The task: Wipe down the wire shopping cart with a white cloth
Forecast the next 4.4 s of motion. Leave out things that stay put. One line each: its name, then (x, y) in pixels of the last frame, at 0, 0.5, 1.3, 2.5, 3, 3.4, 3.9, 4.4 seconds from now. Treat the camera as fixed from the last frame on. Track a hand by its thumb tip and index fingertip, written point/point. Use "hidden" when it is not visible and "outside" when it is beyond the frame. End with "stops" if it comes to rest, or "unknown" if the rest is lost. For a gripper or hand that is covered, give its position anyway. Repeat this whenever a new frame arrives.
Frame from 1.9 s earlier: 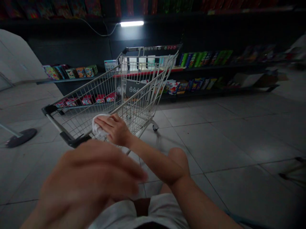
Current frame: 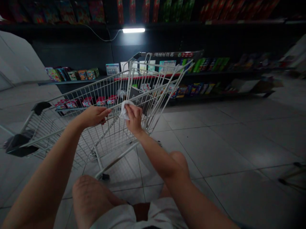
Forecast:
wire shopping cart: (110, 114) (110, 115) (111, 113) (105, 117) (102, 121) (98, 120) (95, 119) (85, 121)
white cloth: (126, 109) (129, 120) (131, 144) (131, 97) (173, 72) (143, 95) (138, 95) (122, 154)
left hand: (111, 111)/(106, 119) (109, 112)/(105, 118) (109, 112)/(104, 118) (122, 109)/(115, 107) (115, 107)/(107, 114) (137, 99)/(131, 98) (131, 97)/(126, 103) (127, 101)/(120, 106)
right hand: (127, 121)/(123, 110) (130, 125)/(128, 117) (134, 146)/(129, 140) (137, 100)/(132, 93) (171, 79)/(168, 67) (151, 98)/(148, 82) (143, 100)/(142, 84) (125, 155)/(120, 151)

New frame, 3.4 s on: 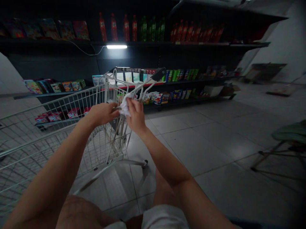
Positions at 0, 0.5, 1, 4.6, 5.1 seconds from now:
wire shopping cart: (81, 134) (78, 133) (67, 137) (70, 138) (68, 135)
white cloth: (125, 106) (121, 107) (111, 166) (113, 99) (114, 87)
left hand: (119, 111)/(114, 110) (113, 110)/(109, 115) (109, 114)/(104, 118) (99, 116)/(95, 125) (99, 116)/(95, 124)
right hand: (133, 109)/(128, 95) (126, 111)/(123, 97) (114, 166)/(108, 163) (112, 97)/(109, 97) (116, 87)/(115, 86)

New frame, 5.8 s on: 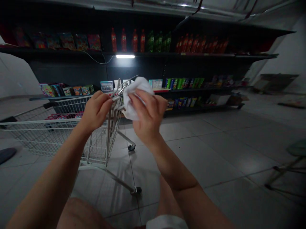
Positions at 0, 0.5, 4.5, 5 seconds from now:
white cloth: (136, 97) (156, 80) hidden (102, 146)
left hand: (108, 101)/(111, 106) (108, 93)/(112, 102) unknown
right hand: (135, 108)/(127, 98) (152, 92)/(141, 84) unknown

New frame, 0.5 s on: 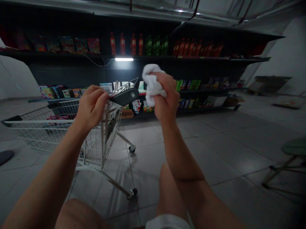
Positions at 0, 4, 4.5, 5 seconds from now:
white cloth: (153, 83) hidden (101, 147) (105, 117)

